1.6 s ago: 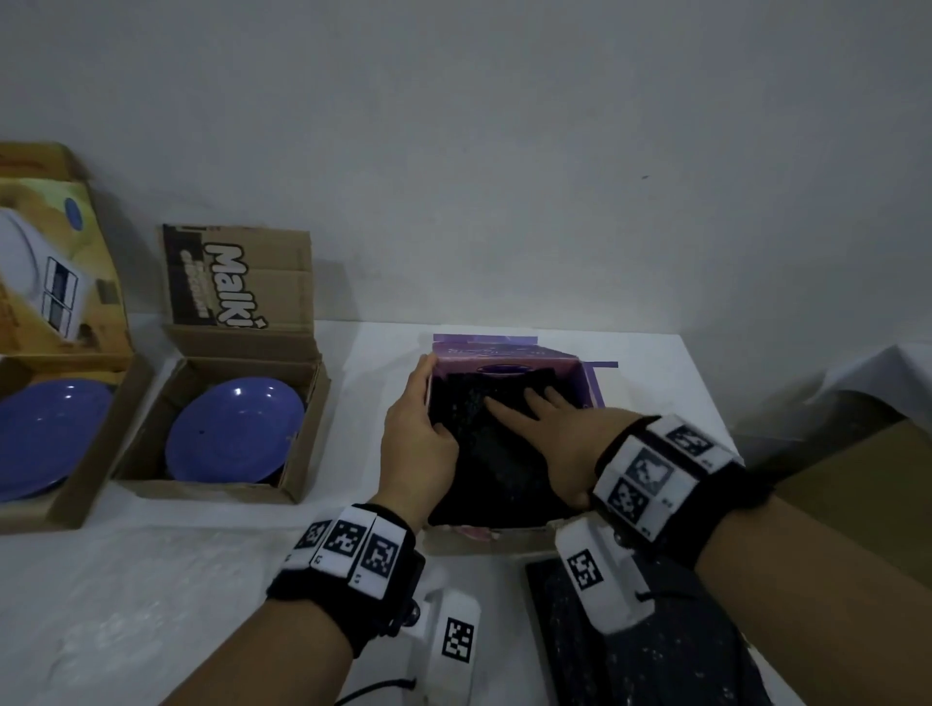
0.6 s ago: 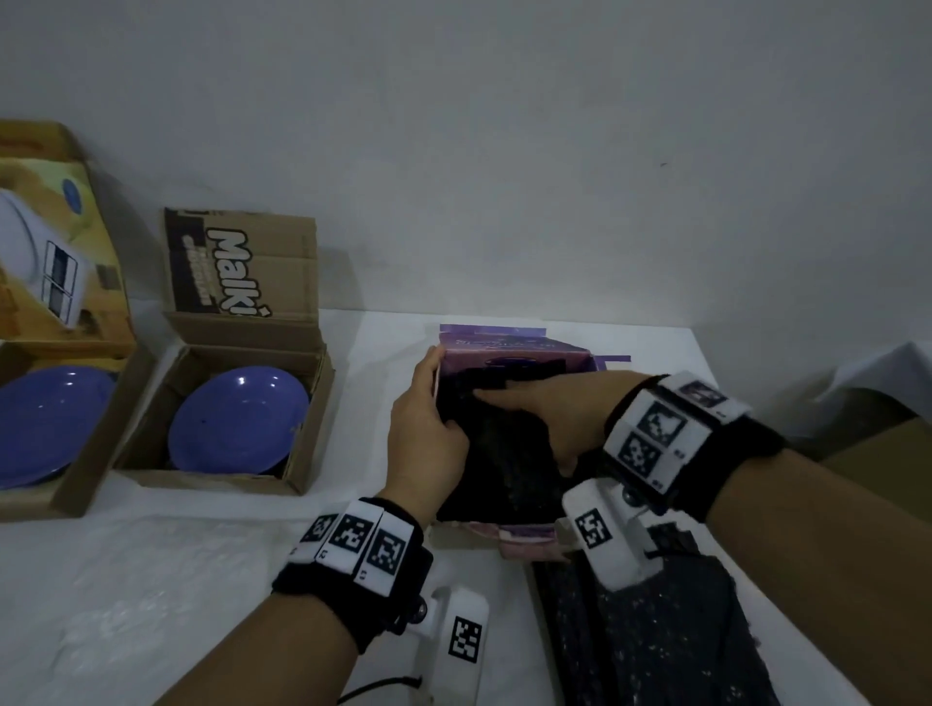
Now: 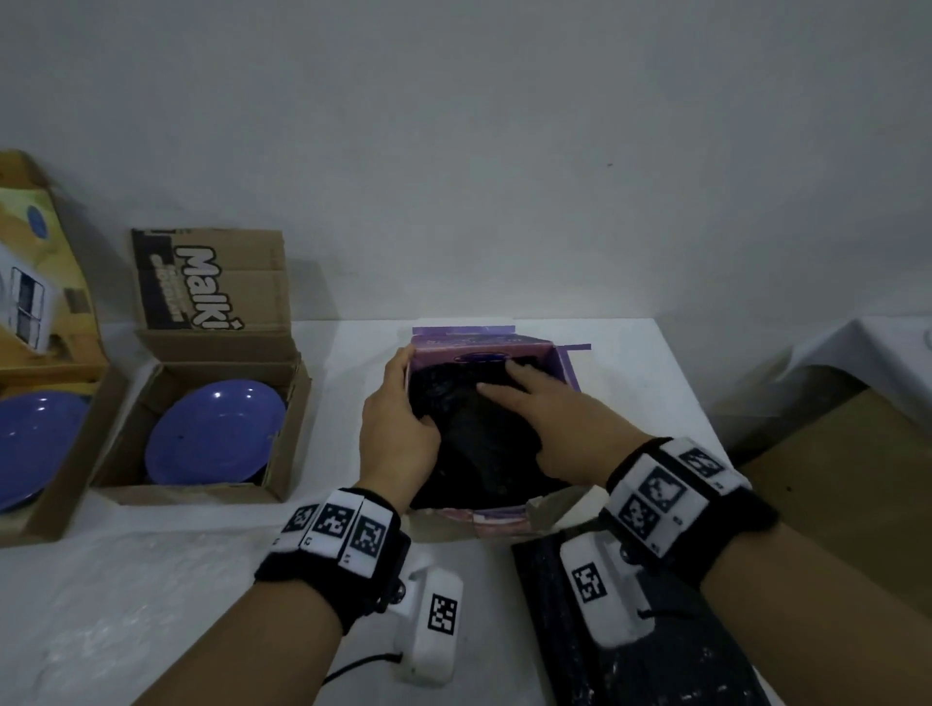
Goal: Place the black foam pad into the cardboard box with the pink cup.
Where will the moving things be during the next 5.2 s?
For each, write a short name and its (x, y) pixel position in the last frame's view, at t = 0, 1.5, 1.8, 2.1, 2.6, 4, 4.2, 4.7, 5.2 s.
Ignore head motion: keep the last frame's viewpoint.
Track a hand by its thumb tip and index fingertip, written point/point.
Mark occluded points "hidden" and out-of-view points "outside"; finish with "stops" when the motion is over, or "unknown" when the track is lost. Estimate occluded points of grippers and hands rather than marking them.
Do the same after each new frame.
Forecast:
black foam pad: (641, 633) (509, 407) (504, 411) (487, 428) (492, 413) (505, 426) (508, 431) (487, 424) (488, 424)
left hand: (424, 407)/(418, 342) (426, 384)/(421, 351) (418, 406)/(419, 347) (416, 407)/(411, 345) (564, 421)/(524, 378) (522, 458)/(513, 379) (481, 495)/(530, 389) (555, 476)/(541, 389) (559, 475)/(537, 387)
right hand: (532, 440)/(480, 373) (442, 455)/(456, 437) (453, 478)/(471, 366) (448, 492)/(471, 374) (589, 399)/(584, 427) (596, 409)/(589, 434) stops

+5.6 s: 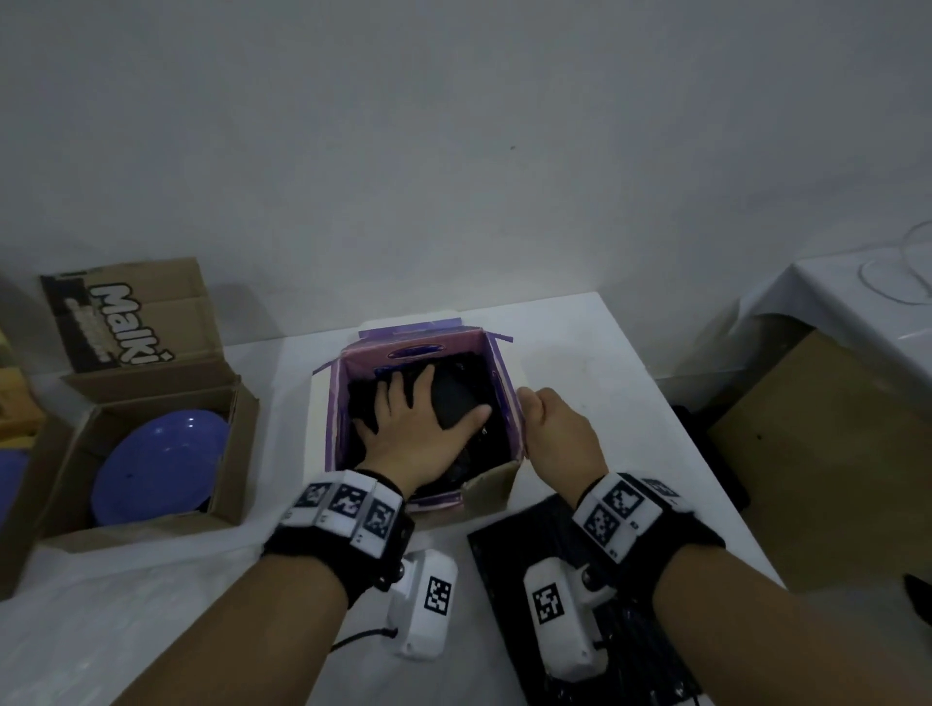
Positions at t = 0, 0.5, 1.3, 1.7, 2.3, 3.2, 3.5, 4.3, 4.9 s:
black foam pad: (431, 424) (412, 430) (412, 430) hidden hidden hidden hidden hidden hidden
black foam pad: (580, 600) (601, 595) (470, 317) (407, 394) (416, 422) stops
left hand: (487, 409)/(430, 363) (365, 401)/(354, 355) (335, 382)/(337, 352) (336, 383)/(339, 354) (338, 389)/(335, 352) (345, 424)/(343, 348) (346, 405)/(338, 350) (353, 407)/(368, 365) (349, 416)/(367, 364)
right hand: (525, 384)/(527, 412) (479, 603)/(522, 545) (438, 392)/(433, 356) (374, 455)/(377, 451) (364, 487)/(362, 392) (420, 481)/(386, 386) (387, 489)/(367, 386) (435, 493)/(407, 385) (459, 463)/(401, 363)

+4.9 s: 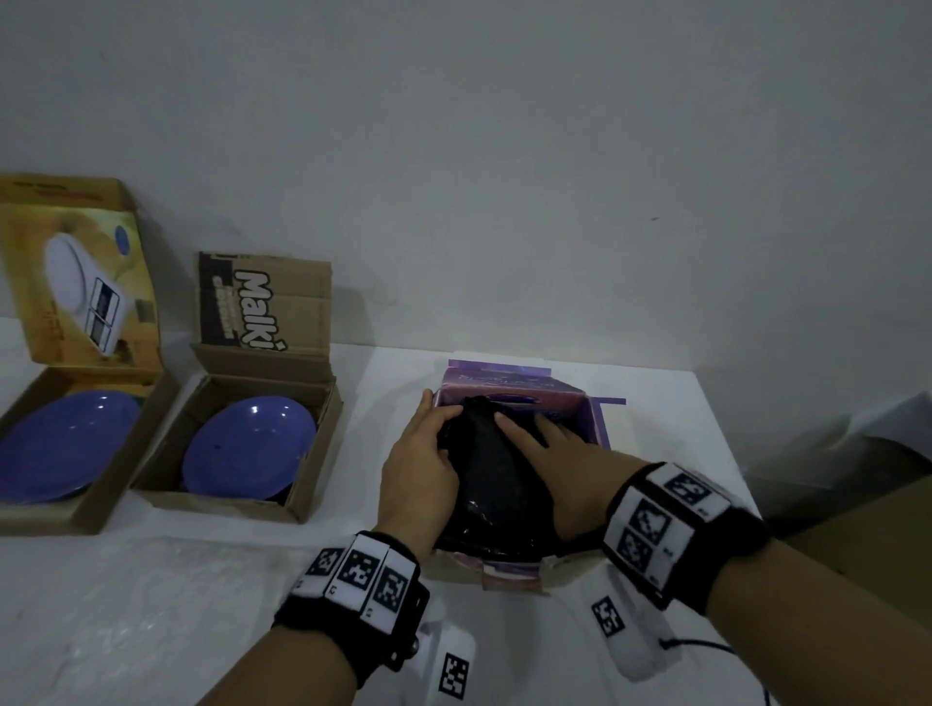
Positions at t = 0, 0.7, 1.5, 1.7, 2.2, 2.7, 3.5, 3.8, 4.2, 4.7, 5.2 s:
cardboard box with purple lining: (517, 483) (524, 477) (516, 487) (515, 485) (513, 484) (514, 484) (513, 488) (516, 487) (514, 483) (512, 480) (519, 502)
left hand: (438, 449)/(467, 402) (440, 427)/(452, 385) (435, 446)/(463, 402) (434, 441)/(464, 403) (441, 441)/(462, 400) (439, 442)/(457, 397) (455, 430)/(407, 376) (413, 393)/(423, 373) (438, 428)/(466, 387) (440, 425)/(451, 377) (456, 443)/(446, 412)
right hand: (537, 528)/(498, 409) (443, 521)/(449, 433) (552, 513)/(483, 418) (516, 519)/(492, 411) (496, 548)/(487, 412) (519, 426)/(547, 382) (592, 457)/(596, 425) (632, 429)/(631, 409) (587, 466)/(595, 438) (591, 459)/(597, 445) (617, 475)/(586, 502)

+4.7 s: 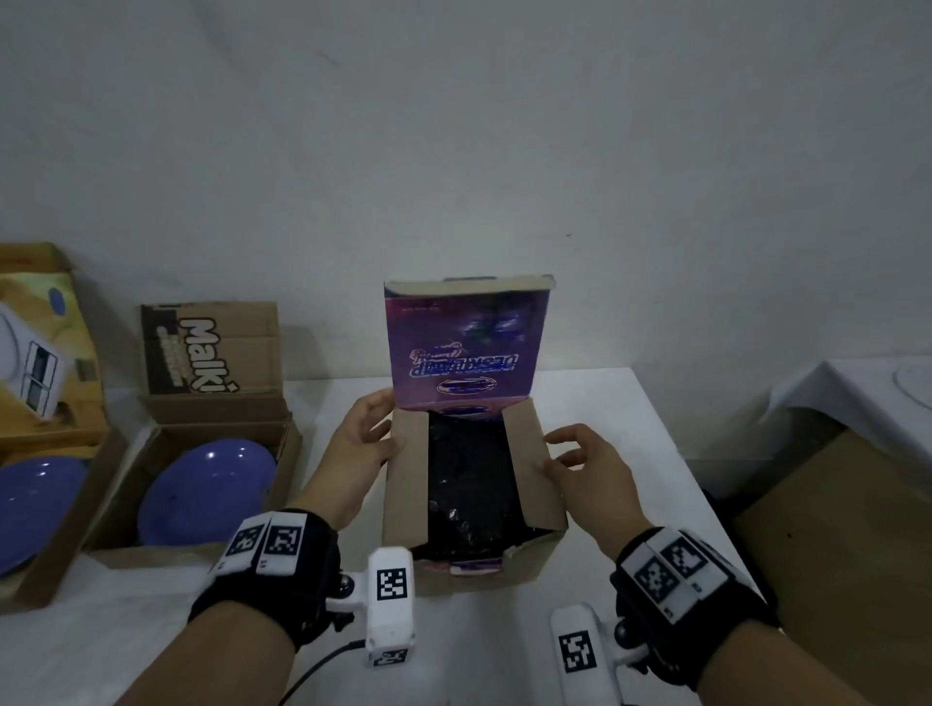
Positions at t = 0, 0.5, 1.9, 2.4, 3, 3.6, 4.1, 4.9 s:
left hand: (399, 442)/(405, 394) (411, 452)/(401, 426) (437, 478)/(414, 423) (462, 475)/(456, 427) (462, 476)/(457, 428) (462, 475)/(454, 427) (456, 465)/(457, 425) (452, 446)/(462, 416)
right hand: (540, 453)/(545, 440) (556, 459)/(536, 491) (528, 514)/(561, 503) (494, 571)/(492, 547) (492, 581)/(504, 587) (493, 563)/(497, 549) (457, 559)/(470, 477) (485, 528)/(476, 455)

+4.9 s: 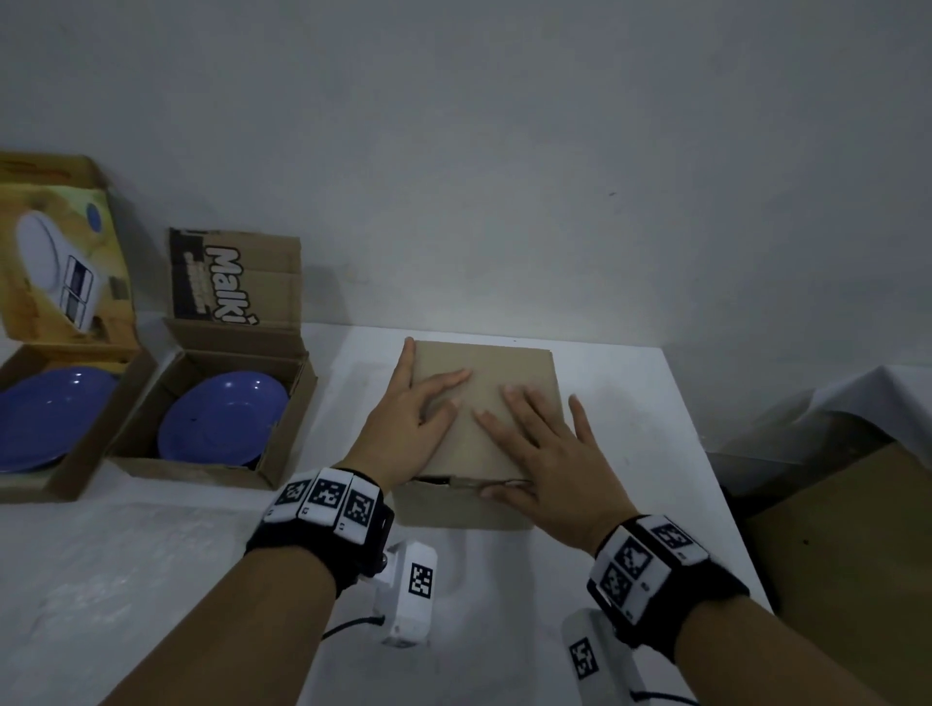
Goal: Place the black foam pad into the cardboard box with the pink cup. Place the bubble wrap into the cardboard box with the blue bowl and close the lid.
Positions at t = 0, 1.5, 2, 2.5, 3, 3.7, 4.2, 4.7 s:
cardboard box with purple lining: (476, 432) (508, 430) stops
clear bubble wrap piece: (124, 590) (97, 583) (151, 493) (176, 482) (174, 444) (217, 432) (226, 432) (224, 446)
left hand: (458, 400)/(472, 372) (132, 457)/(112, 476) (137, 458)/(115, 477) (136, 456)/(125, 474) (138, 456)/(131, 471) (189, 431)/(200, 396) (173, 429)/(203, 393) (178, 435)/(198, 392)
right hand: (481, 484)/(482, 412) (164, 556)/(182, 532) (158, 526)/(198, 499) (247, 478)/(232, 461) (183, 489)/(223, 441) (262, 401)/(251, 403) (243, 444)/(234, 422) (224, 460)/(228, 452)

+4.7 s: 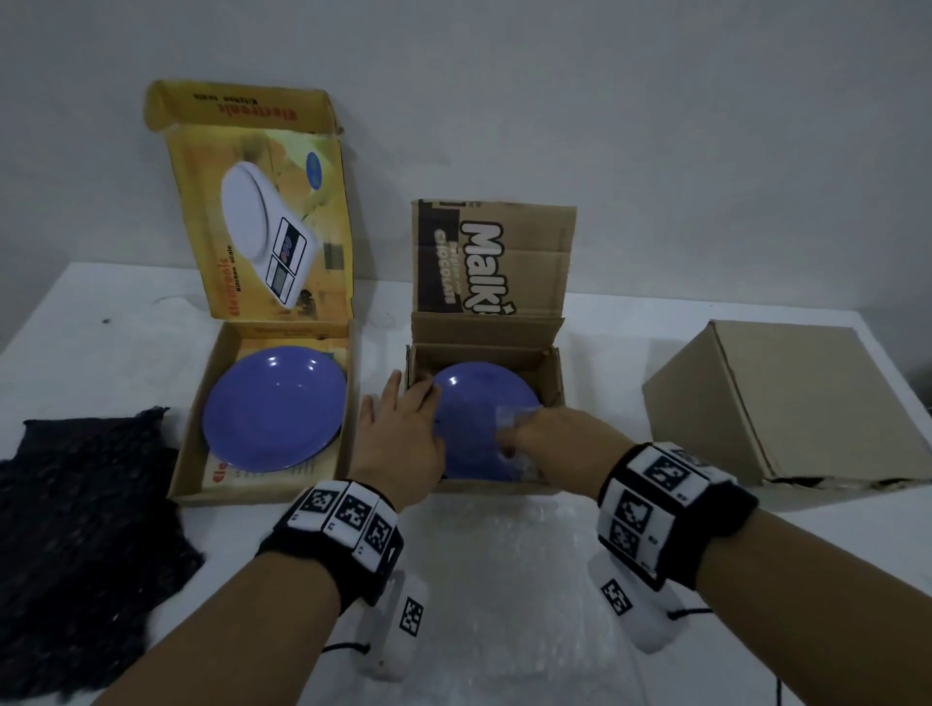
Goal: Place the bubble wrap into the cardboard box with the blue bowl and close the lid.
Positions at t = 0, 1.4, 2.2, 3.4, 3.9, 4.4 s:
clear bubble wrap piece: (513, 441) (532, 464) (537, 457) stops
clear bubble wrap piece: (502, 590) (502, 590) (496, 594) (521, 369) stops
right hand: (518, 456)/(501, 444) (555, 460)/(547, 468) (508, 590)/(508, 566) (540, 380)/(536, 375) (531, 377)/(521, 355) (533, 391)/(525, 364)

